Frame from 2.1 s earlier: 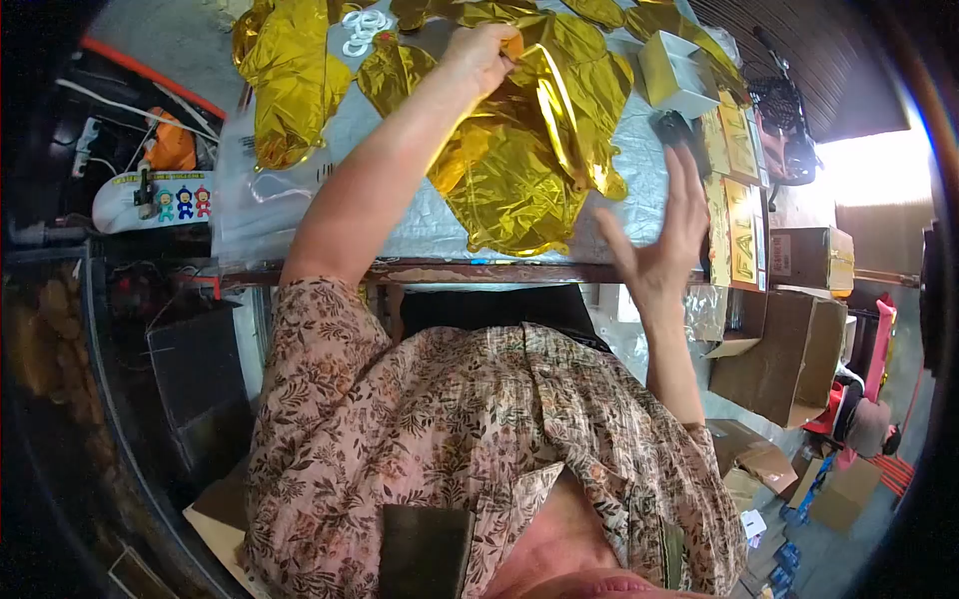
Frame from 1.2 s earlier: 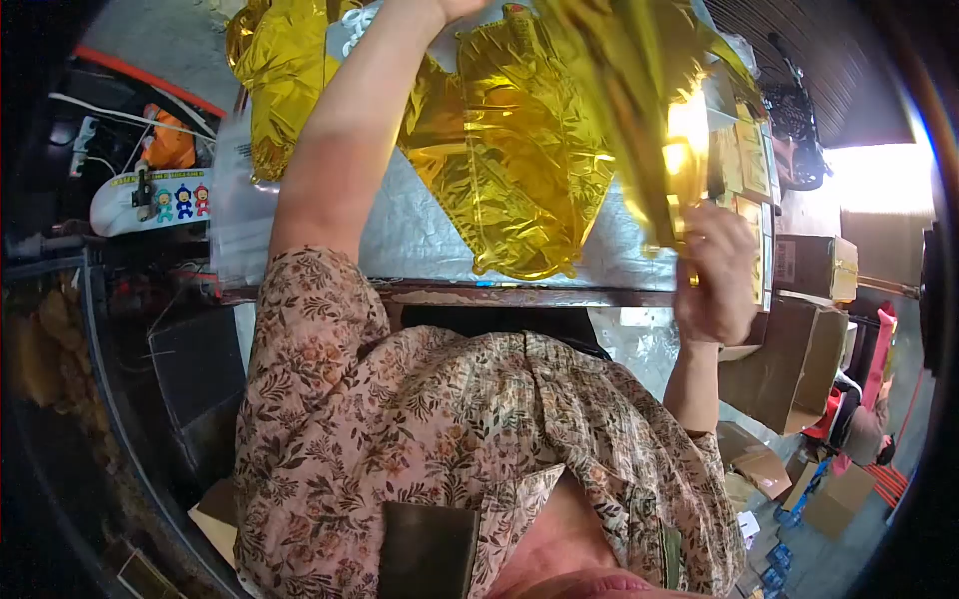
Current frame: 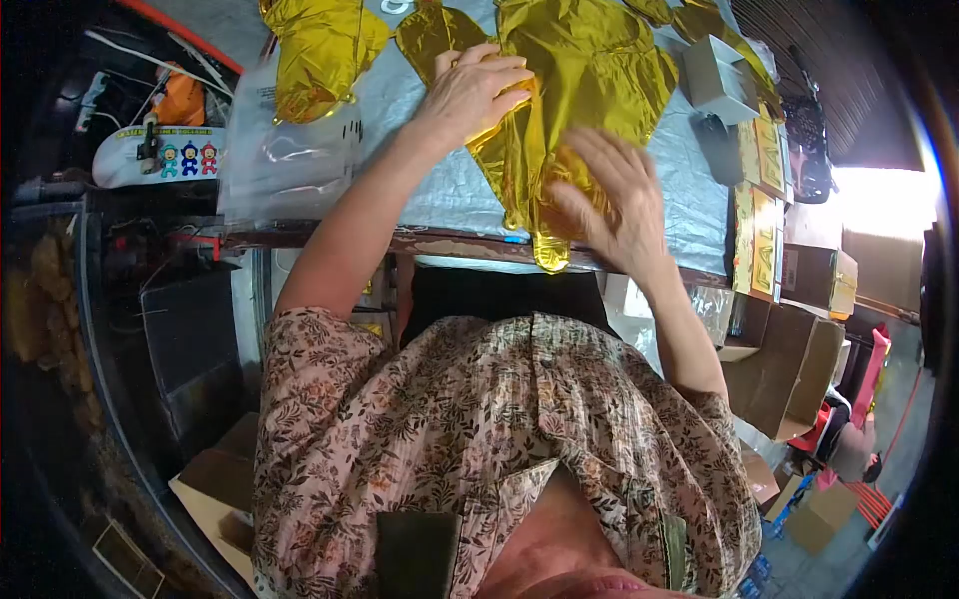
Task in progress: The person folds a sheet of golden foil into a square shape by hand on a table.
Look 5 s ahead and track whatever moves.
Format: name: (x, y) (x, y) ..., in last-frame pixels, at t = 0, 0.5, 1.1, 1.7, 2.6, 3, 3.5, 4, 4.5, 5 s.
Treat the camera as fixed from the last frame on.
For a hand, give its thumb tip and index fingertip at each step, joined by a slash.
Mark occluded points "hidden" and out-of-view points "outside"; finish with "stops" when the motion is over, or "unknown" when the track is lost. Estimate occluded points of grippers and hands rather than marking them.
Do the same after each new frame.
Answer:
gold foil balloon: (580, 102) (568, 100) (566, 89) (566, 89) (566, 89) (566, 89) (564, 98) stops
left hand: (522, 95)/(523, 72) (509, 69)/(509, 45) unknown
right hand: (557, 191)/(574, 141) (563, 150)/(573, 107) (561, 145)/(570, 103) (562, 137)/(571, 100) (566, 138)/(575, 106) (566, 137)/(576, 109) (566, 137)/(576, 109) (564, 139)/(579, 102) stops

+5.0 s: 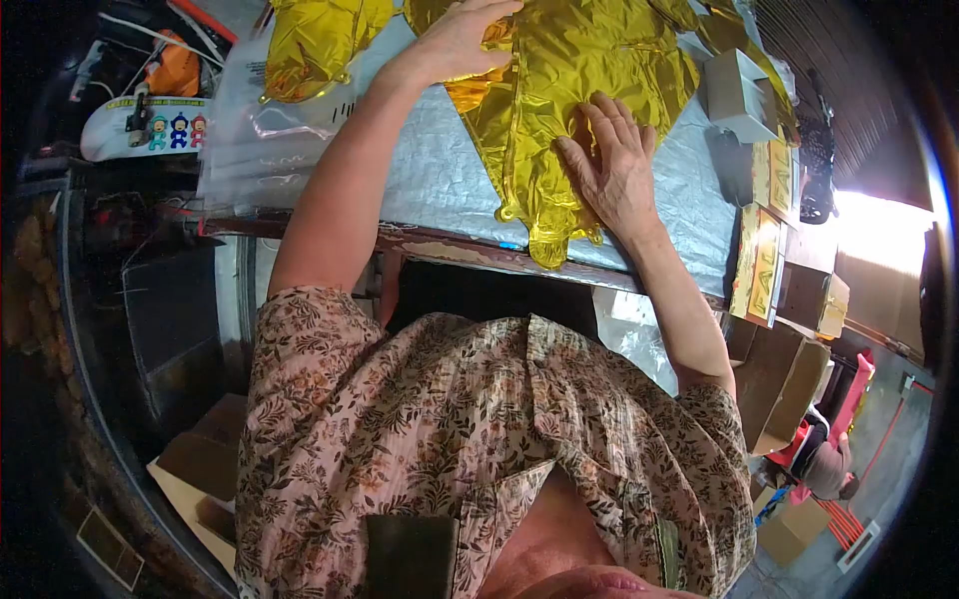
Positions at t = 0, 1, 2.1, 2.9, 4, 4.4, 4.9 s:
gold foil balloon: (485, 120) (485, 120) (485, 120) (481, 114) (486, 93) (497, 98) (547, 111)
left hand: (512, 54)/(523, 0) (512, 55)/outside (528, 60)/(526, 28) (451, 57)/(406, 30) (468, 63)/(409, 28) (477, 48)/(418, 8) (560, 70)/(583, 50)

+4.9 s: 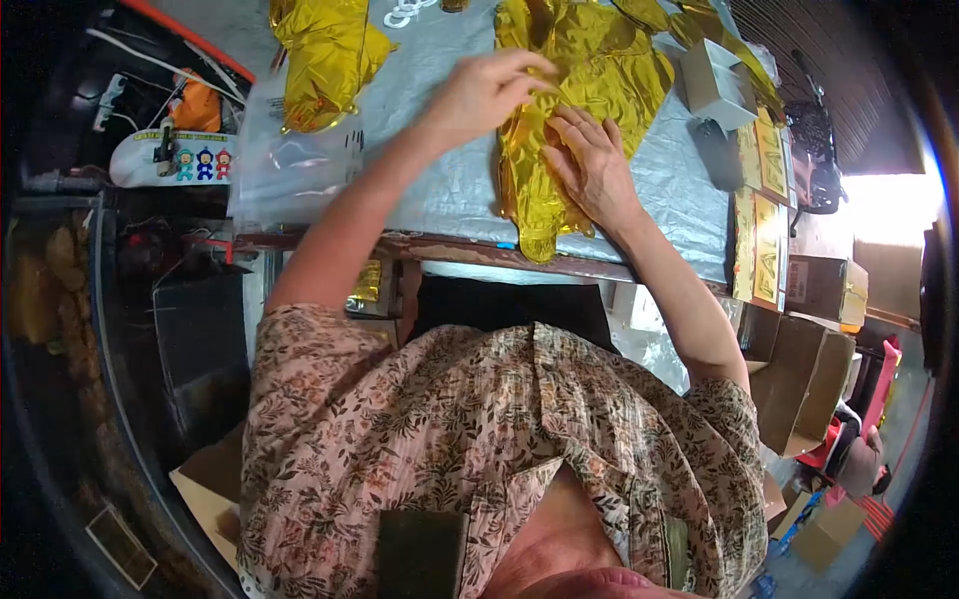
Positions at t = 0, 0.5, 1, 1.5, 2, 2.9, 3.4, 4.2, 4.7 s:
gold foil balloon: (572, 102) (573, 106) (567, 104) (571, 105) (565, 113) (563, 114) (559, 117) (554, 123) (551, 124)
left hand: (532, 82)/(551, 62) (545, 98)/(551, 68) (532, 93)/(544, 62) (516, 84)/(523, 54) (501, 131)/(498, 106) (513, 139)/(527, 109) (519, 162)/(525, 142) (502, 173)/(504, 154) (507, 165)/(520, 124)

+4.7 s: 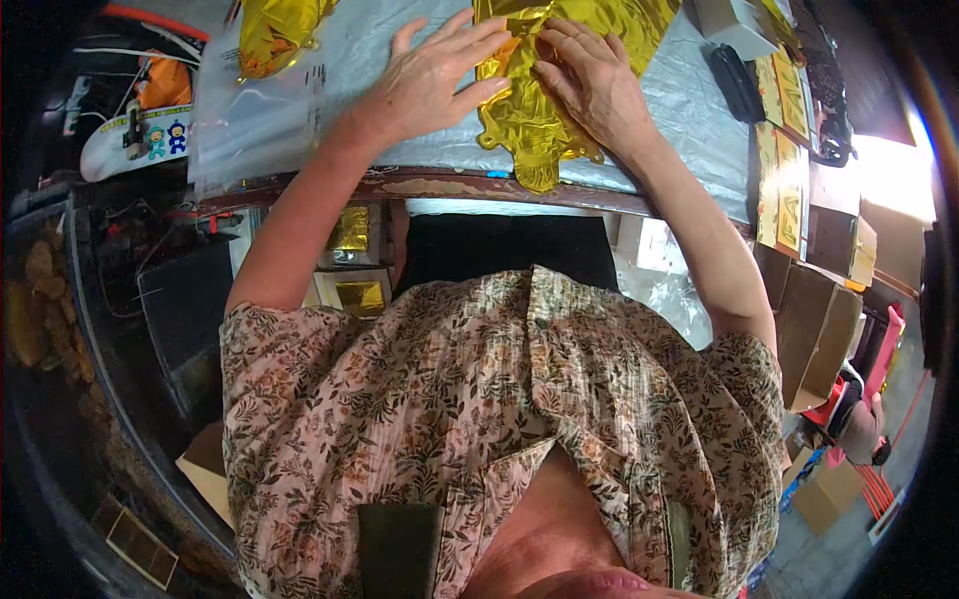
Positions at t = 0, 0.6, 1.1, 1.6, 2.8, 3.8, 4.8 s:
gold foil balloon: (545, 42) (551, 10) (554, 9) (557, 16) (573, 25) (567, 41) (572, 35)
left hand: (495, 84)/(507, 38) (502, 90)/(501, 35) outside (506, 8)/outside outside outside outside
right hand: (542, 68)/(546, 34) (542, 58)/(542, 19) (537, 58)/(533, 24) (536, 62)/(531, 27) (534, 62)/(523, 34) outside outside

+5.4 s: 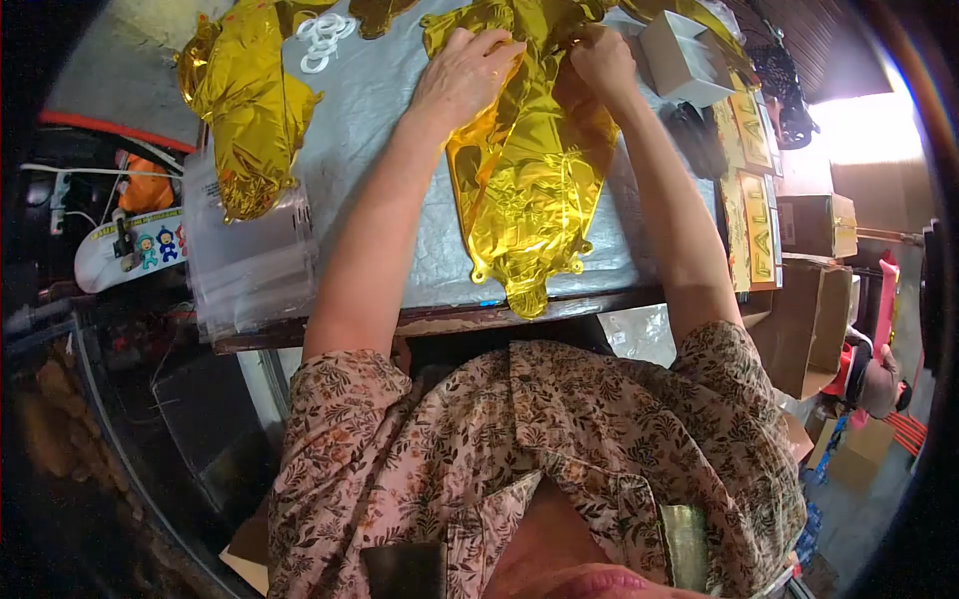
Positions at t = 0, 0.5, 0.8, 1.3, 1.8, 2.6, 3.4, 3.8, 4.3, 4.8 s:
left hand: (508, 68)/(522, 44) (505, 67)/(522, 43) (506, 68)/(522, 44) (506, 67)/(521, 43) (507, 66)/(522, 44) (511, 63)/(512, 26) (506, 64)/(496, 45) (511, 62)/(501, 46) stops
right hand: (576, 42)/(578, 36) (557, 30)/(554, 14) (563, 42)/(545, 22) (563, 40)/(543, 16) (545, 47)/(522, 29) (538, 58)/(512, 40) (563, 58)/(528, 39) (551, 60)/(525, 42) (588, 71)/(576, 41) (607, 79)/(636, 75)

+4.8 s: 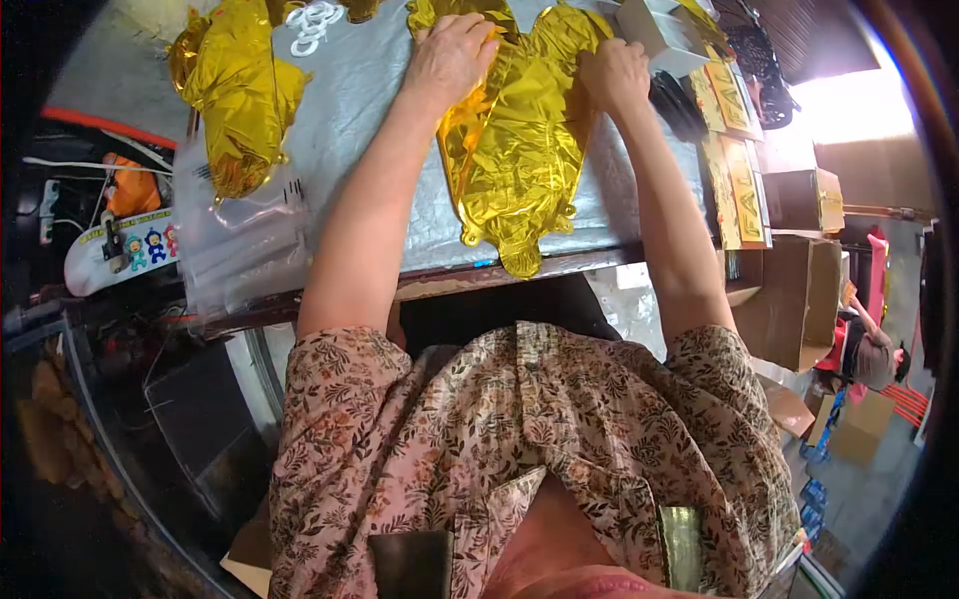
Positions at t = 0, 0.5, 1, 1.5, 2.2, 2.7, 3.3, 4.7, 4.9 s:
gold foil balloon: (514, 112) (516, 110) (509, 113) (505, 112) (496, 118) (490, 117) stops
left hand: (494, 42)/(489, 22) (494, 44)/(488, 23) (488, 53)/(472, 47) (490, 50)/(483, 22) (461, 52)/(457, 42) outside (493, 56)/(495, 36) (501, 51)/(509, 30) (492, 39)/(514, 22)
right hand: (586, 53)/(614, 49) (591, 37)/(604, 31) (560, 2)/outside (540, 87)/(519, 40) (543, 94)/(506, 52) (539, 88)/(502, 51) (539, 83)/(513, 43) (552, 97)/(514, 59) (547, 101)/(514, 63)

